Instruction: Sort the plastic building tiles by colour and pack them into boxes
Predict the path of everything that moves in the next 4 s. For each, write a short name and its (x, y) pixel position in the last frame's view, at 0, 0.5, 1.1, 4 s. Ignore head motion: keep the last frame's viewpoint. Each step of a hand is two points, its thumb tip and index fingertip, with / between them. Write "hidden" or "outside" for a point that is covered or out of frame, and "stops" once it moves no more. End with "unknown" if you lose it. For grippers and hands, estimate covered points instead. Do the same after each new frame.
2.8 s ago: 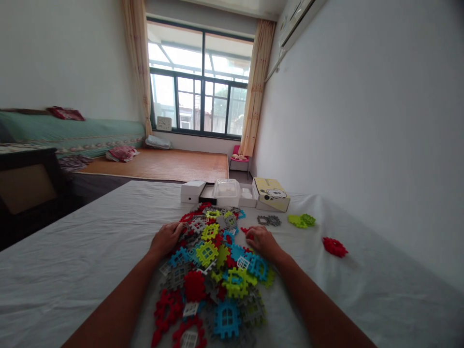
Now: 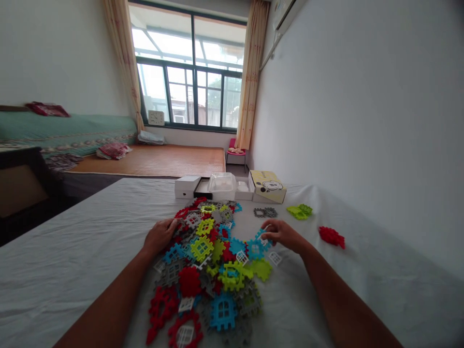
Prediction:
blue frame tile: (263, 239) (284, 234) (306, 253) hidden
lime green frame tile: (235, 272) (235, 272) (235, 272) (224, 264)
right hand: (263, 238)/(262, 231) (284, 228)/(284, 228) (276, 265)/(272, 250) (226, 274)/(225, 268)

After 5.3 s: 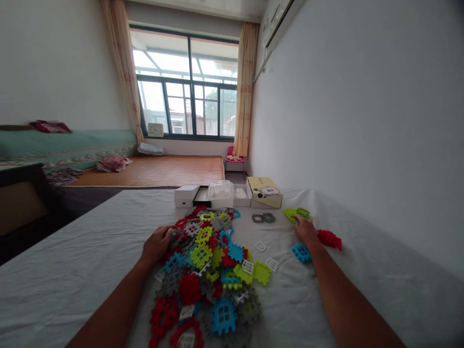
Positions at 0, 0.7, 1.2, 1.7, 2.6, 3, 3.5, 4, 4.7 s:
solid lime green tile: (262, 274) (262, 274) (262, 277) (263, 247) (293, 216) (291, 216) (291, 216) hidden hidden
solid blue tile: (236, 252) (236, 252) (236, 252) (236, 252) (236, 252) (236, 252) (244, 245) (303, 249) (303, 253)
right hand: (295, 221)/(289, 216) (264, 276)/(259, 263) (266, 290)/(256, 265) (263, 243)/(262, 242) (296, 215)/(293, 216) (263, 230)/(260, 226) (242, 248)/(245, 255) (296, 237)/(298, 243) (255, 248)/(251, 243)

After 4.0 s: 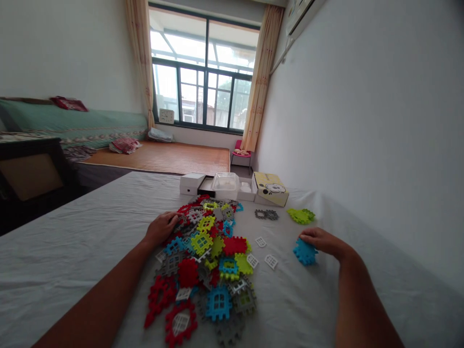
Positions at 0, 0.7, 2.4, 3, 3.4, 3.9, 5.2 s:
solid red tile: (236, 246) (236, 246) hidden (343, 247) stops
solid red tile: (228, 248) (228, 248) (228, 248) (231, 248) (246, 237) (353, 242) (344, 245)
right hand: (299, 237)/(299, 243) (256, 242)/(252, 236) unknown

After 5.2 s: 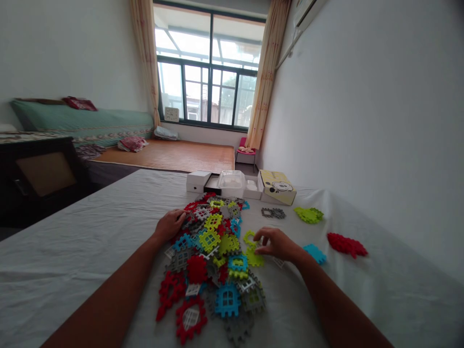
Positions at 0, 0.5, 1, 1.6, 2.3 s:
small white window piece: (279, 262) (279, 262) (277, 238) hidden hidden
right hand: (258, 249)/(256, 242) (275, 241)/(274, 237) (276, 242)/(277, 242) (251, 249)/(251, 244) (265, 246)/(255, 244)

